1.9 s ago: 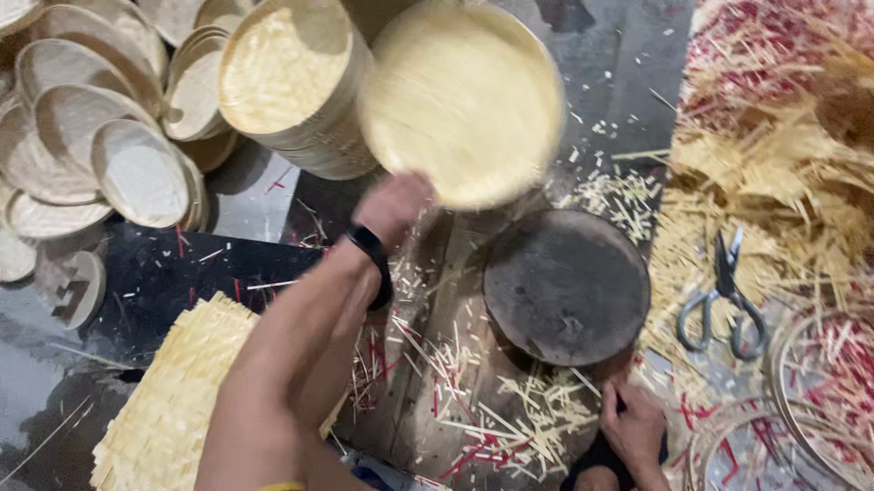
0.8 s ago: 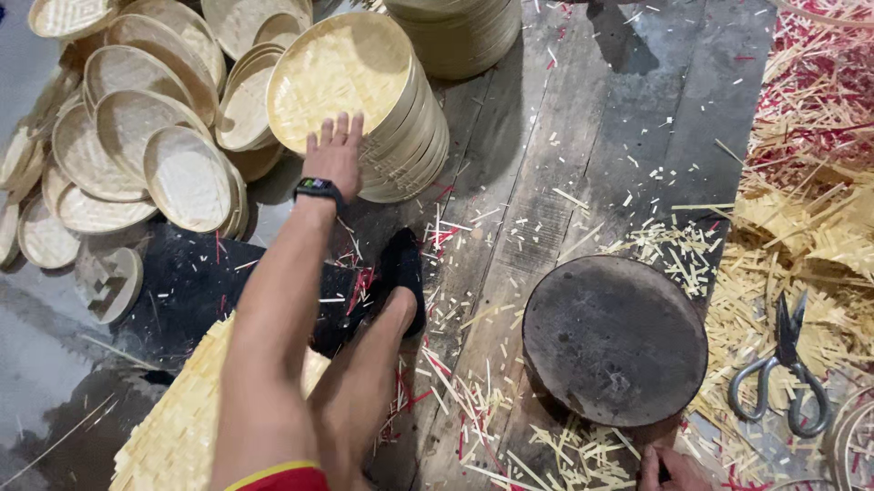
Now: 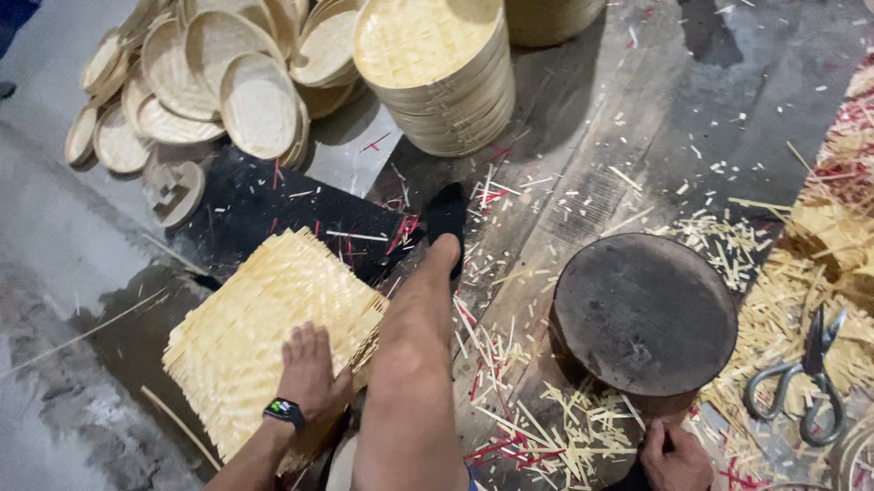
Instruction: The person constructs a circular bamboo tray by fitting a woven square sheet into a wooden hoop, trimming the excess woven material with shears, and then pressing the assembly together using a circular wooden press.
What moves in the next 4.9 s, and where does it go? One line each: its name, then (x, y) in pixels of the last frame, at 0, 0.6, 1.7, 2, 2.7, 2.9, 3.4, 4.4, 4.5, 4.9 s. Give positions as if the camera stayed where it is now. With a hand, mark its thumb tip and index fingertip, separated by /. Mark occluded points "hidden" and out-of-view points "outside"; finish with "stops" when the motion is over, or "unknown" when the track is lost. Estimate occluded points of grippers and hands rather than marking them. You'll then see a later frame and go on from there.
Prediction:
stack of square woven bamboo sheets: (270, 341) (299, 332) (312, 330) (331, 261) (345, 223) stops
square woven bamboo sheet: hidden hidden hidden hidden hidden (340, 207) (629, 256) (649, 325) (662, 328) (680, 336)
left hand: (352, 374)/(312, 326) (237, 381)/(198, 419) (252, 387)/(272, 379) (270, 323)/(288, 316) (388, 288)/(365, 245) (354, 248)/(362, 235) (563, 326)/(607, 299) (567, 300)/(551, 292) (588, 316)/(583, 309) (609, 321)/(598, 316)
right hand: (653, 423)/(660, 426) (657, 414)/(659, 412) (394, 269)/(386, 284) (409, 206)/(404, 220) (631, 299)/(643, 294) (758, 398)/(774, 397) (768, 416)/(739, 413) (634, 361)/(656, 327) (633, 364)/(655, 331) (632, 370)/(657, 335)

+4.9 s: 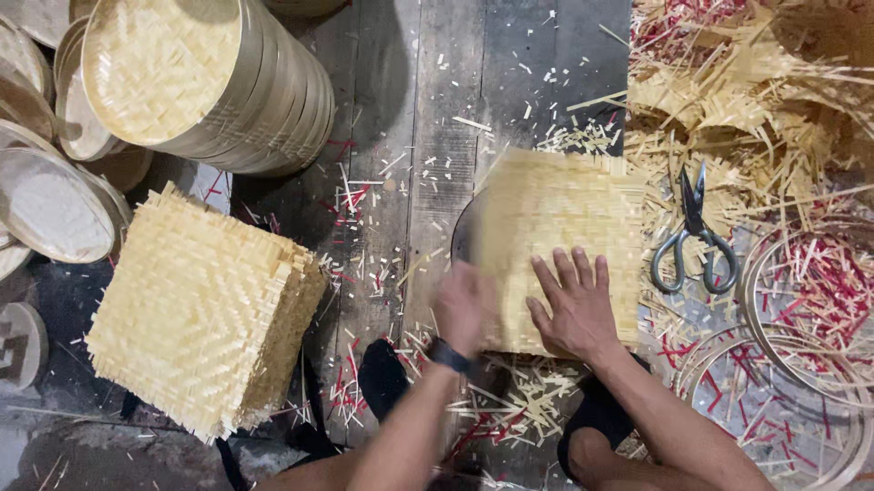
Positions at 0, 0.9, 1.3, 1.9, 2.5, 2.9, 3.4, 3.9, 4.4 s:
square woven bamboo sheet: (557, 254) (536, 251) (525, 254) stops
thin bamboo hoop: hidden hidden hidden (859, 302) outside outside outside (751, 351) (680, 312)
thin bamboo hoop: hidden hidden hidden (845, 296) outside outside (865, 370) outside (838, 316)
left hand: (489, 275)/(478, 275) (464, 266)/(446, 263) (448, 266)/(437, 260) (585, 332)/(589, 327) (611, 480)/(647, 473) (598, 455)/(625, 459) (848, 444)/(864, 455) (580, 289)/(610, 294) (443, 314)/(479, 330)
right hand: (532, 306)/(539, 262) (526, 303)/(530, 259) (520, 302)/(522, 257) (755, 332)/(771, 328) outside outside outside outside outside

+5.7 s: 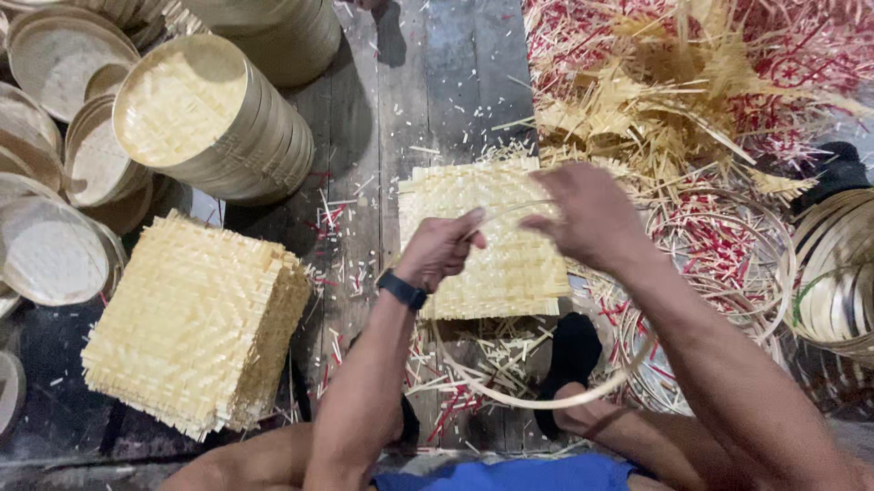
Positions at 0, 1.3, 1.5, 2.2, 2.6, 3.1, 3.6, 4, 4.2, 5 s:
thin bamboo hoop: (539, 303) (511, 225) (501, 202) (493, 248) (482, 228) (465, 242) (469, 244) (470, 243) (468, 244) (467, 252)
left hand: (472, 211)/(471, 241) (384, 202)/(391, 224) (386, 207)/(397, 227) (392, 225)/(402, 241) (384, 222)/(397, 231) (398, 251)/(390, 241) (403, 254)/(394, 249) (401, 253)/(395, 247) (401, 255)/(396, 250) (403, 247)/(397, 243)
right hand: (526, 217)/(546, 192) (632, 163)/(642, 211) (629, 175)/(605, 210) (575, 176)/(575, 207) (559, 187)/(559, 200) (528, 226)/(533, 216) (531, 228)/(538, 224) (531, 227)/(537, 224) (531, 228)/(537, 225) (511, 238)/(522, 221)

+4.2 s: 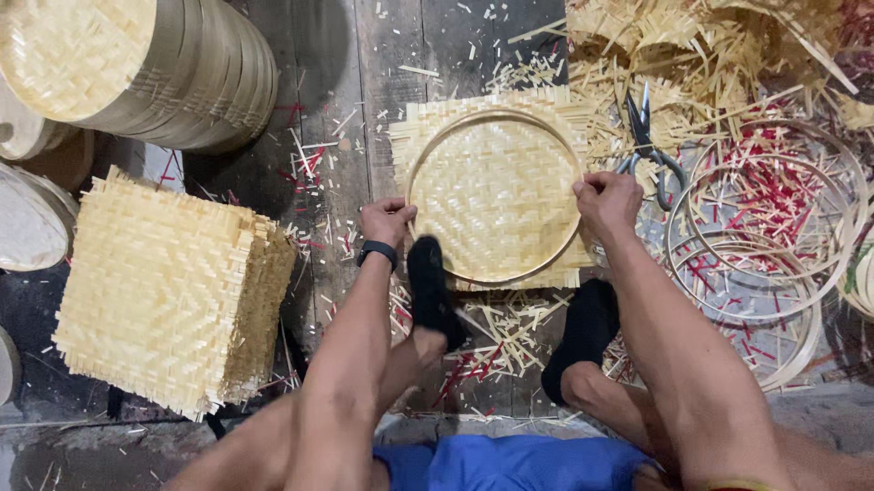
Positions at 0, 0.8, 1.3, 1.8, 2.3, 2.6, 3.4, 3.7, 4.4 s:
square woven bamboo sheet: (493, 191) (493, 191) (509, 209) (494, 211) (497, 213) (496, 216) (495, 221) (498, 231) (488, 207)
thin bamboo hoop: (494, 195) (492, 207) (512, 216) (495, 215) (497, 217) (496, 220) (495, 222) (497, 233) (487, 210)
left hand: (412, 209)/(406, 202) (414, 203)/(406, 196) (490, 131)/(489, 134) (484, 125)/(479, 133) (491, 123)/(473, 143) (488, 128)/(470, 146) (413, 174)/(413, 190) (416, 175)/(417, 197) (401, 220)/(396, 221)
right hand: (578, 184)/(586, 178) (551, 200)/(567, 175) (476, 299)/(471, 249) (506, 125)/(506, 125) (557, 133)/(568, 148) (552, 133)/(553, 169) (427, 147)/(461, 158) (430, 157)/(466, 164) (697, 269)/(721, 260)

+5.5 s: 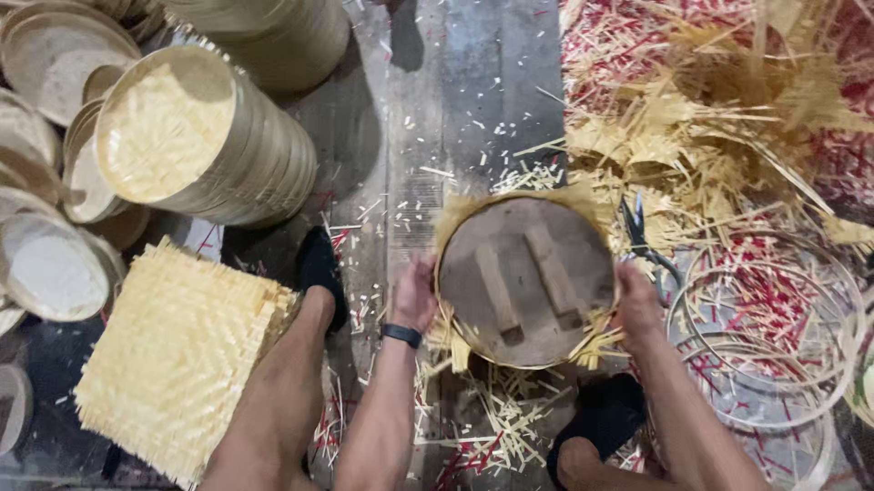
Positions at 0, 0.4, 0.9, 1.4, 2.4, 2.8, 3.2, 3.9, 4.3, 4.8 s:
square woven bamboo sheet: (524, 281) (516, 306) (489, 310) (495, 310) (496, 302) (498, 300) (504, 301) (504, 317) stops
thin bamboo hoop: (524, 281) (516, 307) (489, 310) (495, 310) (496, 302) (497, 301) (504, 301) (504, 317) stops
dark round wooden press: (524, 281) (516, 307) (489, 310) (494, 310) (496, 302) (497, 301) (504, 301) (504, 317) stops
large metal shears: (639, 250) (635, 260) (628, 281) (661, 272) (612, 335) (595, 312) (586, 282) (580, 289) (586, 302) (586, 297)
left hand: (411, 257)/(432, 255) (530, 293)/(459, 278) (525, 323)/(472, 257) (528, 342)/(504, 265) (536, 331)/(497, 261) (534, 331)/(498, 260) (540, 329)/(509, 263) (537, 308)/(526, 287) (529, 299)/(474, 282) (534, 320)/(484, 272)
right hand: (633, 268)/(614, 270) (621, 294)/(641, 288) (619, 310)/(629, 309) (628, 297)/(634, 300) (600, 341)/(625, 333) (598, 321)/(616, 323) (600, 299)/(618, 299) (589, 301)/(611, 296) (596, 309)/(618, 298) (592, 305)/(609, 297)

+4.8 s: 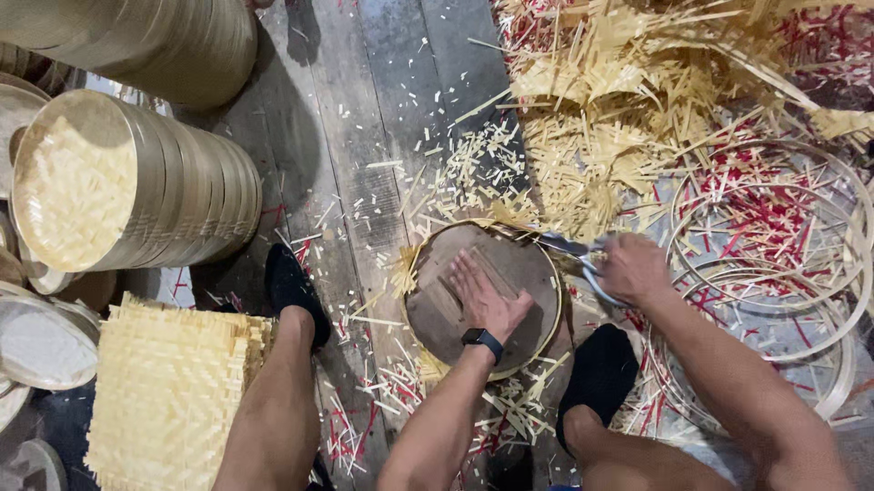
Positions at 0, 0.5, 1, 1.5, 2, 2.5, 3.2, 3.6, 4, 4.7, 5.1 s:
large metal shears: (579, 252) (558, 241) (637, 242) (508, 262) (597, 291) (585, 259) (553, 237) (561, 245) (561, 252) (546, 244) (546, 247)
left hand: (524, 292)/(460, 252) (524, 310)/(474, 253) (509, 336)/(493, 263) (492, 312)/(451, 252) (525, 294)/(446, 254) (526, 294)/(448, 255) (520, 322)/(468, 252) (522, 333)/(486, 257) (519, 299)/(499, 271) (501, 268)/(432, 284) (511, 278)/(438, 261)
right hand: (583, 263)/(602, 249) (572, 256)/(591, 234) (613, 235)/(622, 257) (505, 281)/(524, 292) (592, 305)/(624, 285) (592, 271)/(616, 265) (567, 251)/(593, 235) (576, 259)/(596, 249) (576, 268)/(595, 249) (573, 258)/(592, 247) (561, 257)/(585, 239)

